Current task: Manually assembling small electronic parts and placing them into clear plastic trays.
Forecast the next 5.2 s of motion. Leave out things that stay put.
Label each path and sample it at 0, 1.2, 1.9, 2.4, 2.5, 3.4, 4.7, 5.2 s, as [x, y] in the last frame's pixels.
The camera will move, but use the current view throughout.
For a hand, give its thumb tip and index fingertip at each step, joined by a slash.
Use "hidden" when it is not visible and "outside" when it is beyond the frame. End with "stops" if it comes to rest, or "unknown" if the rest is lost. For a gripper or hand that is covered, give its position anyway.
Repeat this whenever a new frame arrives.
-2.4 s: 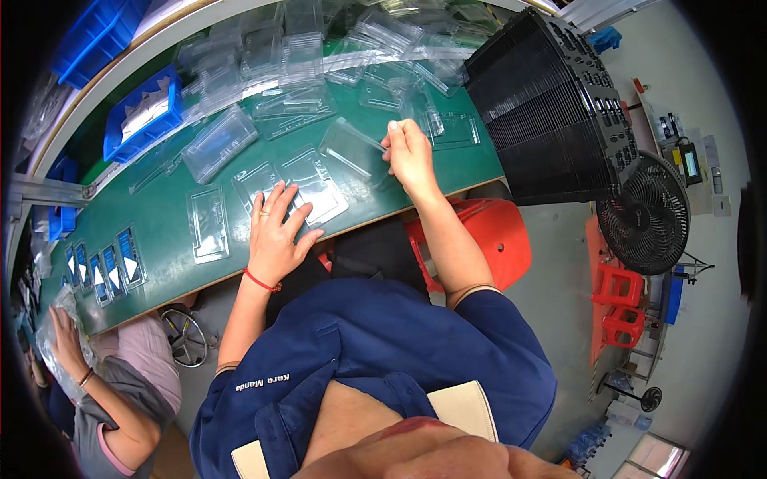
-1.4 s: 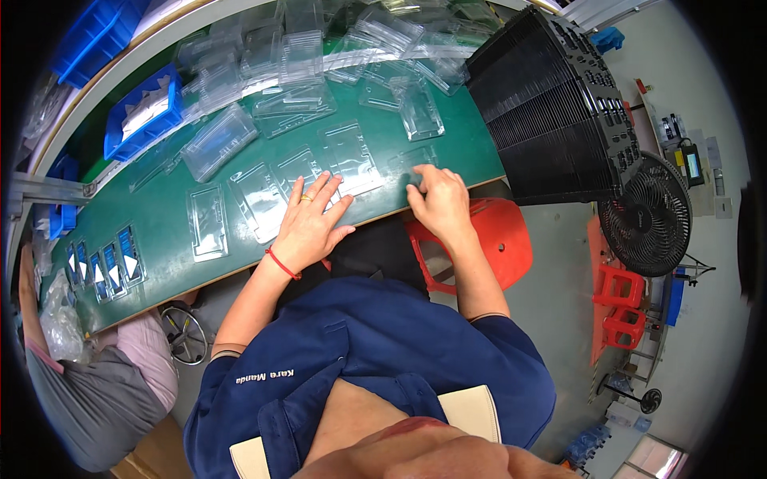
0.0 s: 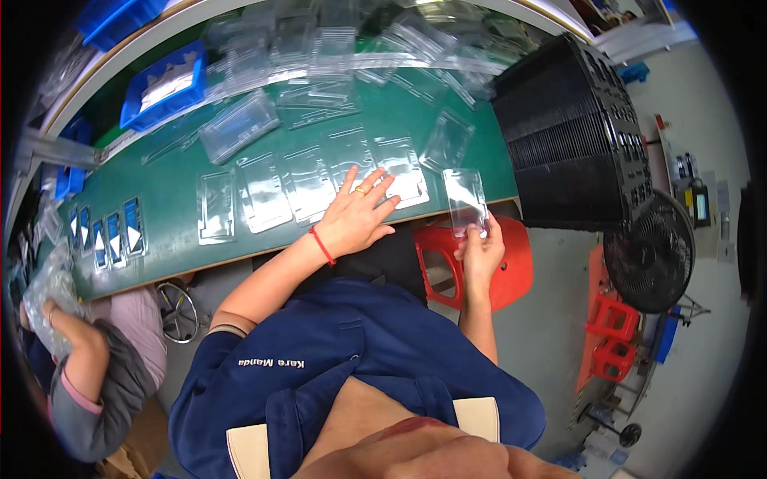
clear plastic blister tray: [352, 158] [337, 169] stops
clear plastic blister tray: [400, 171] [385, 180] stops
clear plastic blister tray: [465, 201] [438, 168] [425, 170] [426, 177] stops
black molded plastic tray: [617, 126] [617, 126] [617, 126] [616, 111] [617, 96] [629, 264] [516, 271] [516, 271]
left hand: [388, 229]/[396, 197] [275, 220]/[242, 196] [261, 218]/[236, 197] [257, 216]/[230, 194] [257, 215]/[231, 195] [244, 218]/[226, 204] [249, 219]/[229, 204] [251, 221]/[232, 207]
right hand: [472, 225]/[481, 212] [411, 213]/[448, 168] [410, 199]/[437, 173] [607, 161]/[618, 151] [629, 157]/[637, 145] [606, 307]/[622, 295] [628, 145]/[635, 145] [619, 138]/[628, 150]

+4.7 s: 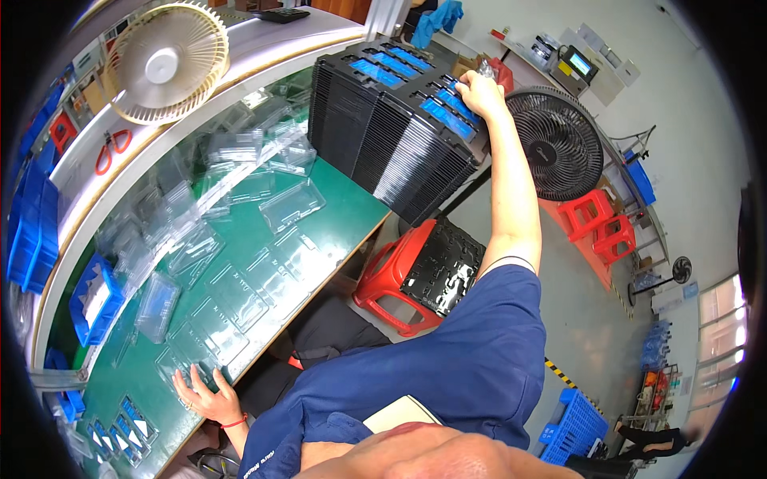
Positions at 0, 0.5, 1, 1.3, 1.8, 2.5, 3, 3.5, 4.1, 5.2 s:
blue and black phone battery: [458, 101] [454, 96] [444, 98] [443, 102] [407, 45] [404, 44] [388, 54] [387, 49] [386, 52] [201, 387]
left hand: [210, 369]/[189, 366] [212, 370]/[193, 368] [210, 369]/[196, 368] [211, 370]/[199, 369] [219, 372]/[205, 372] [223, 368]/[211, 370] [222, 368]/[210, 370] [222, 368]/[210, 370] [221, 362]/[211, 367] [216, 396]/[195, 374]
right hand: [455, 86]/[462, 79] [438, 88]/[457, 90] [428, 101]/[447, 93] [426, 111]/[445, 97] [387, 53]/[412, 31] [389, 47]/[418, 34] [364, 60]/[399, 42] [369, 54]/[402, 37] [363, 60]/[380, 40] [192, 371]/[178, 354]

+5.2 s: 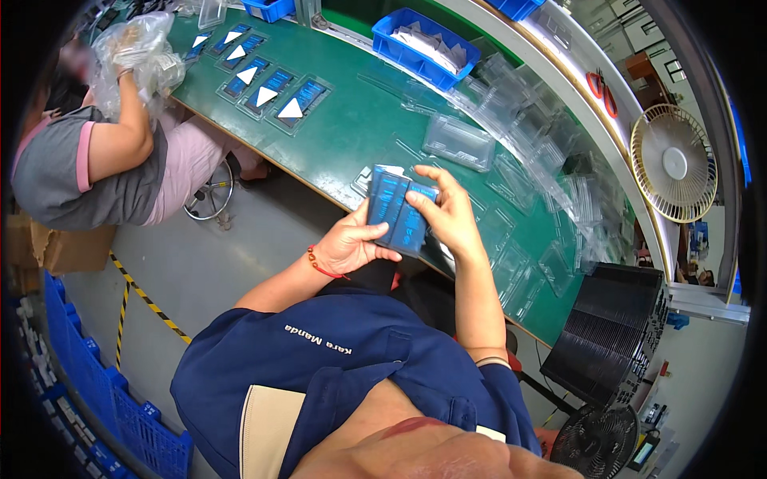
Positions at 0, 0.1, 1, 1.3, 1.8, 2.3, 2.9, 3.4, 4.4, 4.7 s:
blue and black phone battery: [411, 218] [405, 199] [387, 170] stops
blue and black phone battery: [388, 208] [380, 200] [431, 186] [418, 194] [377, 174] stops
blue and black phone battery: hidden [364, 193] [368, 194] [370, 192] [450, 223] [419, 191] stops
blue and black phone battery: hidden hidden hidden hidden [411, 213] [440, 220] [499, 242] [460, 222] stops
blue and black phone battery: hidden hidden hidden hidden [394, 200] [414, 210] [455, 234] [493, 269] [479, 248] [479, 248]
blue and black phone battery: [383, 201] [358, 186] [358, 183] [358, 182] [394, 197] [410, 203] [446, 224] [466, 241] [512, 284] [512, 265]
left hand: [383, 224]/[393, 190] [365, 212]/[371, 180] [359, 195]/[375, 181] [369, 205]/[373, 175] [404, 219]/[410, 200] [422, 229]/[425, 202] [451, 251]/[459, 222] [468, 260]/[472, 243] [462, 283]/[478, 257] [456, 279]/[465, 251]
right hand: [409, 194]/[417, 171] [412, 175]/[416, 161] [434, 184]/[446, 157] [421, 195]/[434, 170] [454, 214]/[463, 188] [451, 221]/[471, 199] [492, 238]/[512, 230] [499, 269]/[518, 257] [513, 284]/[528, 284] [513, 266]/[527, 263]

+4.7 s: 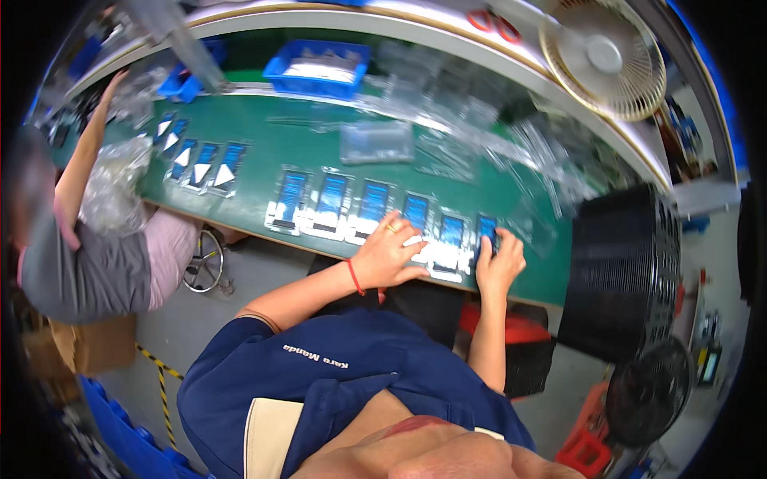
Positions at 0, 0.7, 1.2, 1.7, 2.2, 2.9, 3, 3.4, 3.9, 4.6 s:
white triangular pick: hidden hidden hidden hidden hidden hidden hidden hidden [275, 191] [262, 203]
white triangular pick: hidden hidden hidden hidden hidden hidden hidden hidden [268, 191] [248, 208]
white triangular pick: hidden hidden hidden hidden hidden hidden hidden hidden [256, 197] [237, 213]
white triangular pick: hidden hidden hidden hidden hidden hidden hidden hidden [259, 196] [239, 215]
white triangular pick: hidden hidden hidden hidden hidden hidden hidden [300, 82] [259, 196] [238, 217]
left hand: [424, 274]/[424, 244] [324, 76]/[320, 61] [304, 64]/[311, 59] [323, 72]/[316, 59] [312, 65]/[315, 59] [311, 68]/[310, 60] [311, 65]/[309, 57] [310, 89]/[311, 83] [279, 191]/[283, 190] [249, 207]/[251, 201]
right hand: [486, 239]/[500, 230] [428, 276]/[450, 237] unknown

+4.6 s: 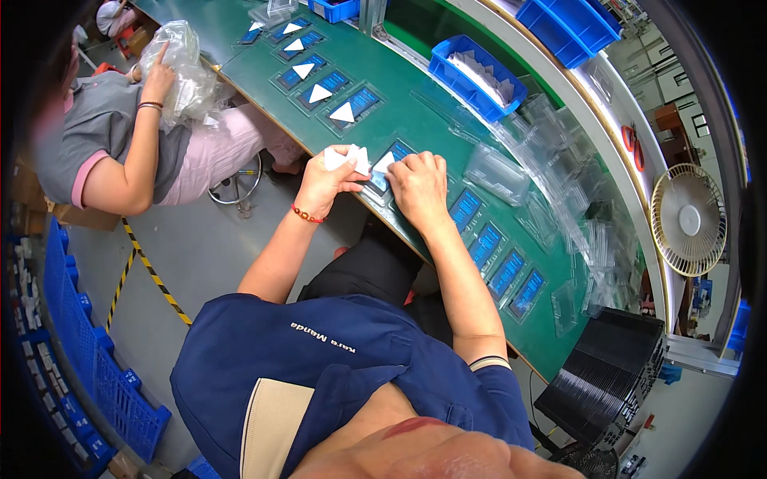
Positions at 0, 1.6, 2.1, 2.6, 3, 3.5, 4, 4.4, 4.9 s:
white triangular pick: [358, 158] [422, 192] stops
white triangular pick: [349, 157] [458, 217] stops
white triangular pick: [340, 158] [475, 238] [485, 249] stops
white triangular pick: [334, 158] [448, 223] [478, 257] [502, 274] stops
white triangular pick: hidden hidden hidden hidden hidden [495, 79] [524, 275] [533, 295] [533, 295]
left hand: [355, 157]/[355, 151] [456, 227]/[461, 228] [468, 266]/[473, 260] [486, 88]/[482, 80] [487, 83]/[478, 72] [485, 81]/[481, 82] [494, 264]/[497, 250] [465, 272]/[478, 264] [469, 271]/[477, 261]
right hand: [392, 174]/[396, 172] [476, 238]/[480, 243] [475, 259]/[482, 256] [476, 284]/[501, 273] [478, 280]/[502, 270] [484, 284]/[512, 273] [523, 275]/[526, 273] [588, 340]/[604, 346] [617, 399]/[632, 394]

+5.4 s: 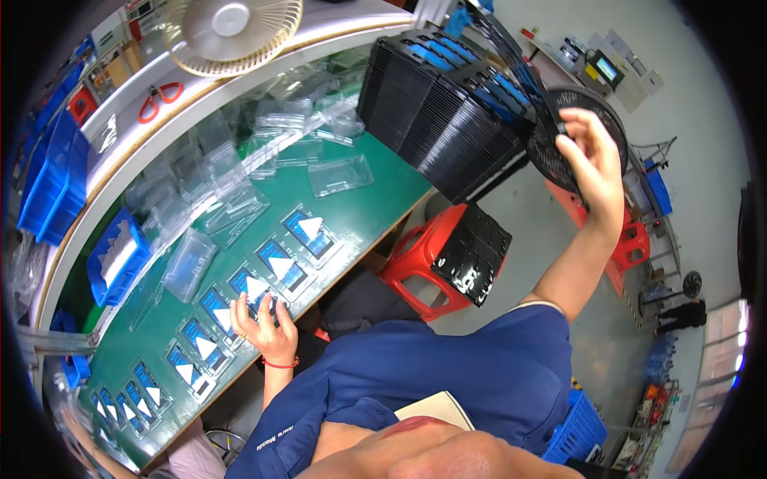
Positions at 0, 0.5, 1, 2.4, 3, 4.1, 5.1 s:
clear plastic blister tray: [186, 370] [186, 370] [186, 370] [190, 362] [171, 370] [171, 379] [171, 379]
clear plastic blister tray: [205, 346] [205, 346] [205, 346] [209, 340] [186, 354] stops
clear plastic blister tray: [223, 316] [223, 316] [223, 316] [227, 314] [208, 333] stops
clear plastic blister tray: [252, 290] [252, 290] [252, 290] [261, 288] [240, 312] [249, 313] [249, 313]
clear plastic blister tray: [283, 267] [283, 267] [283, 267] [286, 265] [262, 285] stops
clear plastic blister tray: [310, 235] [310, 235] [310, 235] [306, 229] [287, 247] [304, 241] [304, 241]
black molded plastic tray: [515, 69] [515, 263] [478, 251] hidden hidden hidden hidden
blue and black phone battery: [185, 369] [185, 369] [185, 369] [190, 362] [171, 369] [171, 379] [171, 379]
blue and black phone battery: [204, 345] [204, 345] [204, 345] [209, 340] [186, 354] stops
blue and black phone battery: [222, 315] [222, 315] [222, 315] [227, 314] [209, 333] stops
blue and black phone battery: [251, 289] [251, 289] [251, 289] [261, 288] [240, 311] [249, 313] [249, 313]
blue and black phone battery: [282, 266] [282, 266] [282, 266] [286, 265] [262, 285] stops
blue and black phone battery: [309, 234] [309, 234] [309, 234] [306, 229] [287, 247] [304, 241] [304, 241]
white triangular pick: [185, 371] [185, 371] [185, 371] [187, 368] [167, 379] [160, 392] [160, 392]
white triangular pick: [205, 347] [205, 347] [205, 347] [208, 343] [185, 360] [184, 367] [184, 367]
white triangular pick: [223, 317] [223, 317] [223, 317] [227, 317] [207, 338] stops
white triangular pick: [255, 287] [255, 287] [255, 287] [259, 283] [240, 307] [247, 310] [247, 310]
white triangular pick: [280, 267] [280, 267] [280, 267] [281, 269] [256, 289] stops
left hand: [276, 303]/[266, 297] [273, 301]/[264, 294] [266, 303]/[258, 295] [223, 336]/[188, 347] [196, 351]/[167, 361] [74, 349]/[72, 349] [79, 398]/[76, 396]
right hand: [558, 140]/[562, 114] [494, 251]/[503, 246] [445, 240]/[454, 238] [323, 283]/[285, 245] [296, 299]/[263, 272] [313, 293]/[291, 257] [293, 303]/[270, 253]

